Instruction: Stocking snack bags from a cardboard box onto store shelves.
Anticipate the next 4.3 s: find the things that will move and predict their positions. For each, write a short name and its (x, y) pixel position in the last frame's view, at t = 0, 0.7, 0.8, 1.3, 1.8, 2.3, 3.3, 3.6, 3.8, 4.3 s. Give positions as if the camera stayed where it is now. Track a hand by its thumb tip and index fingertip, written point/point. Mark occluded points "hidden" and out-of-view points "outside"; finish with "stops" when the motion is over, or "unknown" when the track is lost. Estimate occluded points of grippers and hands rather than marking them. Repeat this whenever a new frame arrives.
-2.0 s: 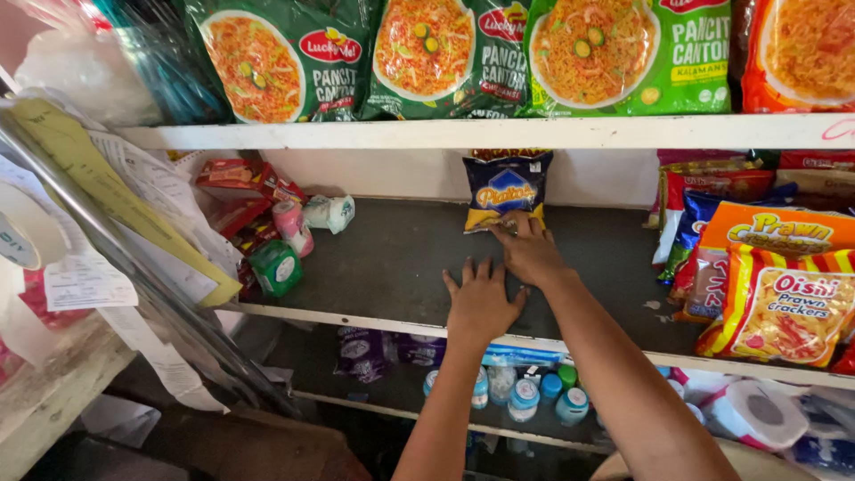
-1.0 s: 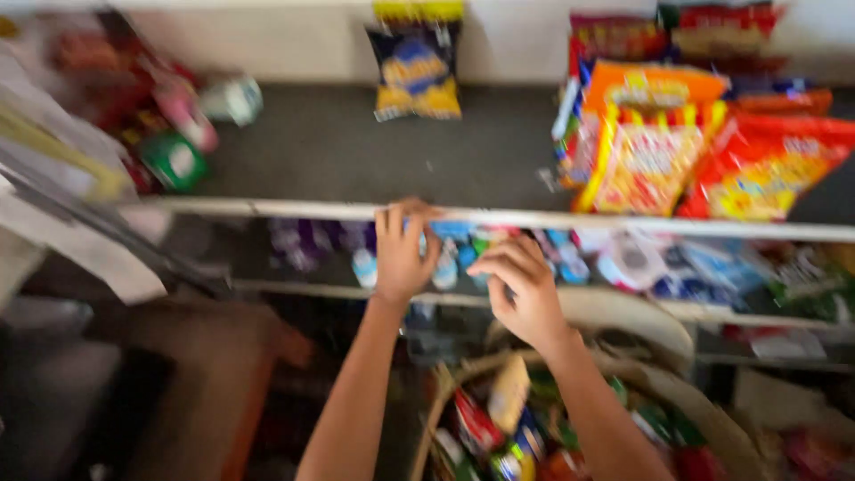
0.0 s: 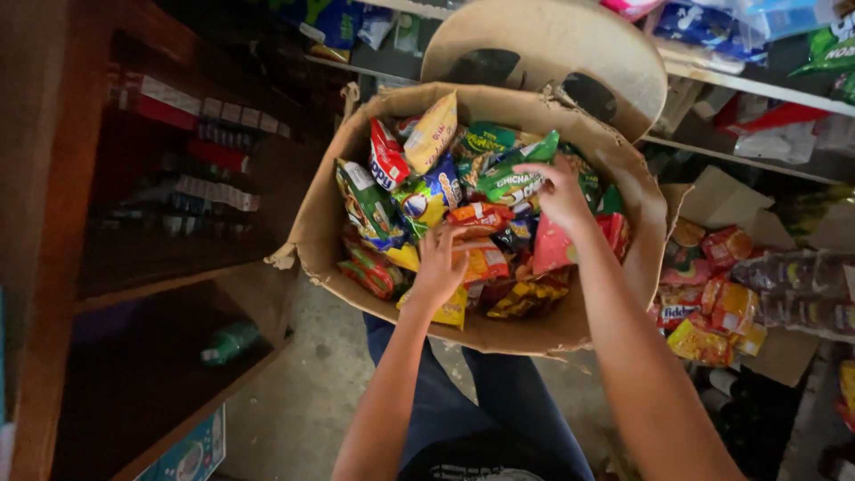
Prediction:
green Chicharron snack bag: (516, 174) (371, 2) outside outside outside outside stops
pale yellow Potato Fries bag: (432, 132) (432, 132) (432, 132) (432, 132) (432, 132) (432, 132) (443, 128) (444, 111) (416, 86) outside
left hand: (467, 253)/(462, 228) (371, 74)/outside outside outside outside outside (445, 193)/(454, 156) (441, 157)/(435, 127) (389, 102)/(377, 87) outside
right hand: (544, 190)/(515, 168) (401, 69)/outside outside outside outside outside (500, 222)/(483, 207) (496, 192)/(496, 164) (472, 114)/(498, 66) outside

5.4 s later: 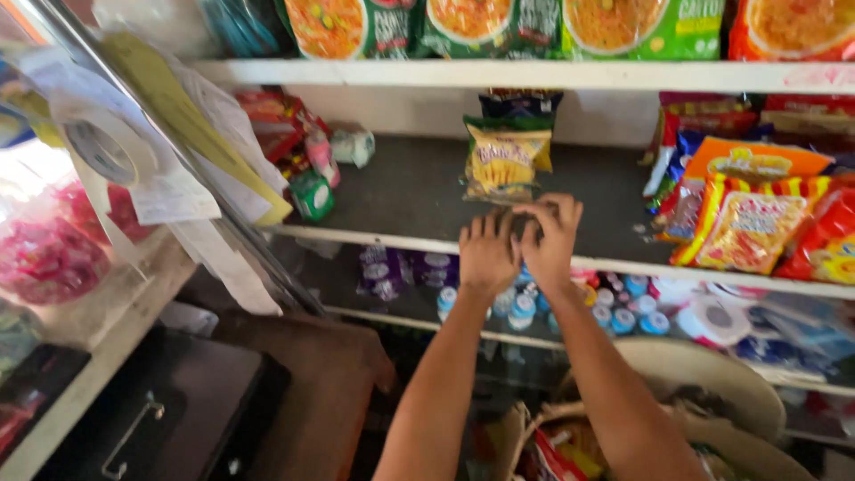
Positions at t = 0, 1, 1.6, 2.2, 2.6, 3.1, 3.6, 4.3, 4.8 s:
blue Fish Crackers bag: hidden (613, 427) (610, 336) (516, 187) (515, 180) (535, 148) stops
red Chippy bag: (550, 457) (550, 457) (550, 457) (550, 457) (550, 457) (550, 457) (550, 457) (550, 457) (596, 416)
left hand: (516, 239)/(508, 211) (597, 454)/(587, 425) (568, 376)/(549, 350) (519, 276)/(505, 228) (514, 294)/(510, 242) (512, 290)/(503, 251) outside/(585, 479) outside/(558, 472) (564, 450)/(523, 428)
right hand: (533, 223)/(519, 208) (672, 454)/(643, 432) (624, 353)/(625, 323) (524, 200)/(546, 182) (527, 202)/(530, 198) (583, 300)/(573, 285) (638, 457)/(626, 450) (592, 428)/(567, 408) (618, 408)/(605, 395)

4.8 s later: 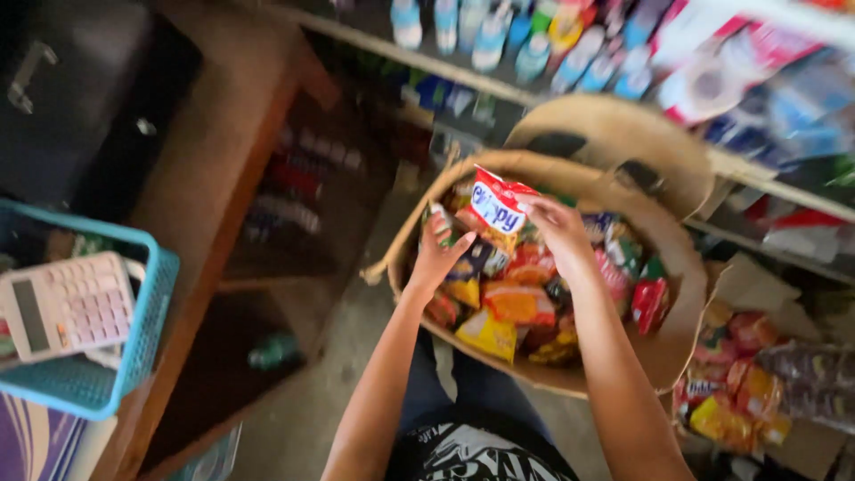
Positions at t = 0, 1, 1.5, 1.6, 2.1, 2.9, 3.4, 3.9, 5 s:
red Chippy bag: (497, 210) outside outside stops
green Chicharron snack bag: (438, 223) hidden hidden hidden hidden (464, 218) (516, 205) (463, 188) (467, 92)
left hand: (468, 237)/(439, 213) (486, 24)/outside (470, 59)/outside (464, 62)/outside (485, 245)/(491, 205) (462, 243)/(445, 234) (492, 228)/(464, 188) (422, 183)/(422, 188) (410, 99)/(423, 95)
right hand: (526, 210)/(520, 197) outside outside outside (532, 213)/(532, 185) (543, 267)/(539, 252) (511, 238)/(537, 181) (527, 164)/(531, 152) (466, 144)/(494, 112)

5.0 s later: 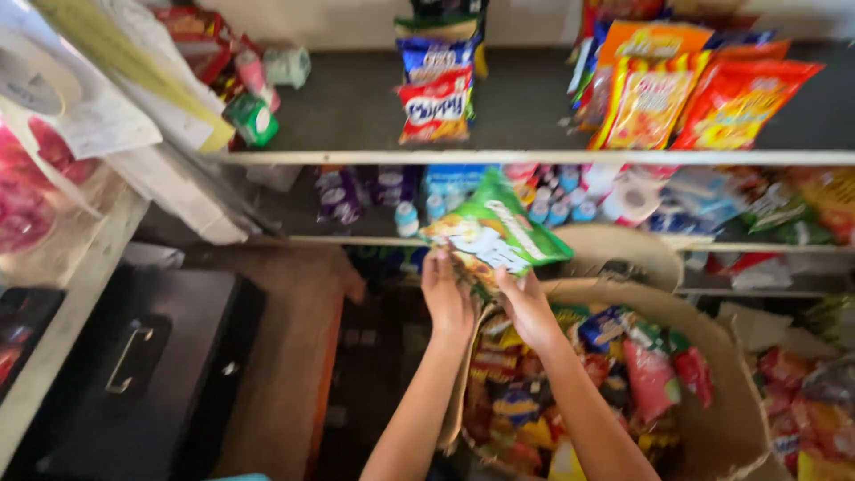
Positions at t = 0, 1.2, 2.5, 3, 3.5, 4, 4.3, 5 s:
green Chicharron snack bag: (497, 234) (525, 52) hidden hidden hidden (530, 32) stops
green Nagaraya nut packet: (566, 291) (566, 291) (566, 291) (566, 291) (555, 291) (562, 136) (542, 86) (515, 70)
left hand: (441, 253)/(448, 248) (558, 161)/(524, 118) (545, 194)/(558, 180) (563, 359)/(559, 341) (539, 313)/(524, 306) (553, 160)/(537, 143) (556, 154)/(521, 116) (539, 158)/(516, 122)
right hand: (501, 270)/(505, 242) (534, 70)/(579, 27) (591, 229)/(580, 224) (581, 332)/(571, 317) (581, 303)/(572, 296) (574, 157)/(585, 134) (565, 100)/(574, 86) (517, 88)/(554, 43)

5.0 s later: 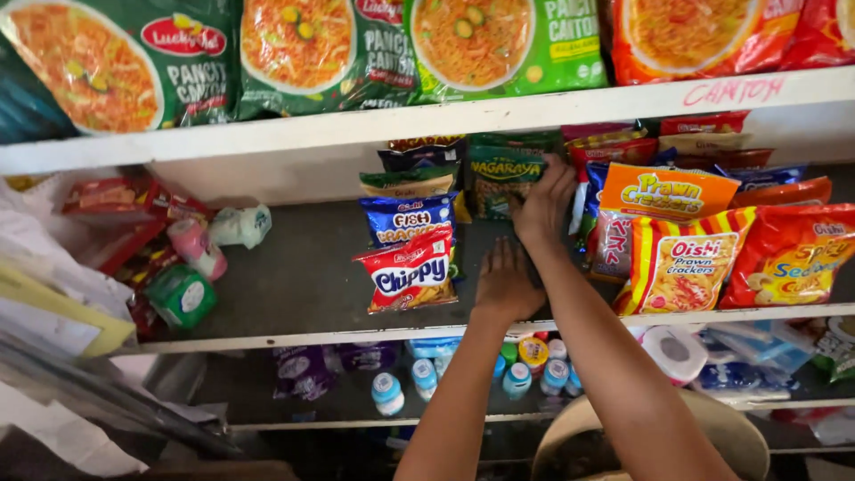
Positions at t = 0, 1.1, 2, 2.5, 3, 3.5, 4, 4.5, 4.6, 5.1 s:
green Nagaraya nut packet: (506, 182) hidden hidden hidden hidden hidden (524, 155) stops
green and red Potato Fries bag: outside outside outside outside outside outside outside (601, 261) (574, 235) (516, 189)
left hand: (550, 282)/(515, 239) outside outside outside outside outside (627, 480)/(551, 433) (550, 312)/(490, 269) (546, 304)/(508, 258) (550, 296)/(516, 252)
right hand: (512, 202)/(549, 155) outside outside/(753, 458) outside/(658, 470) outside outside outside/(663, 403) (578, 279)/(637, 228) (568, 259)/(603, 213) (528, 219)/(538, 171)

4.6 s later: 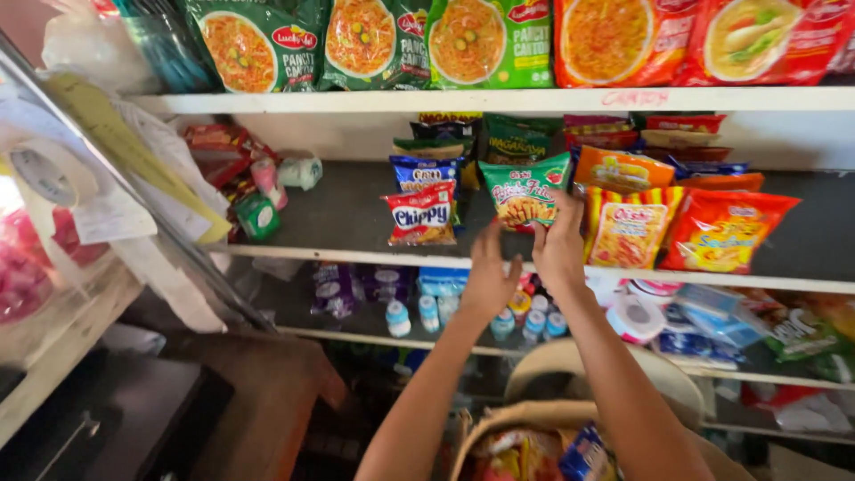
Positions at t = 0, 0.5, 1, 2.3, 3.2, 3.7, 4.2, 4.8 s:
green and red Potato Fries bag: (526, 194) (507, 168) (502, 153) (502, 153) (502, 153) hidden hidden hidden
pink snack bag: hidden hidden hidden (482, 456) (550, 268) (517, 195) (506, 176) (502, 192)
left hand: (520, 259)/(495, 220) (528, 258)/(508, 223) (519, 243)/(505, 211) outside/(510, 460) (496, 336)/(480, 320) (530, 281)/(512, 257) (522, 267)/(510, 243) (504, 303)/(500, 268)
right hand: (537, 223)/(562, 188) (521, 197)/(530, 159) (513, 198)/(492, 166) (572, 471)/(557, 451) (554, 315)/(577, 282) (529, 228)/(552, 204) (519, 210)/(522, 190) (573, 343)/(561, 337)

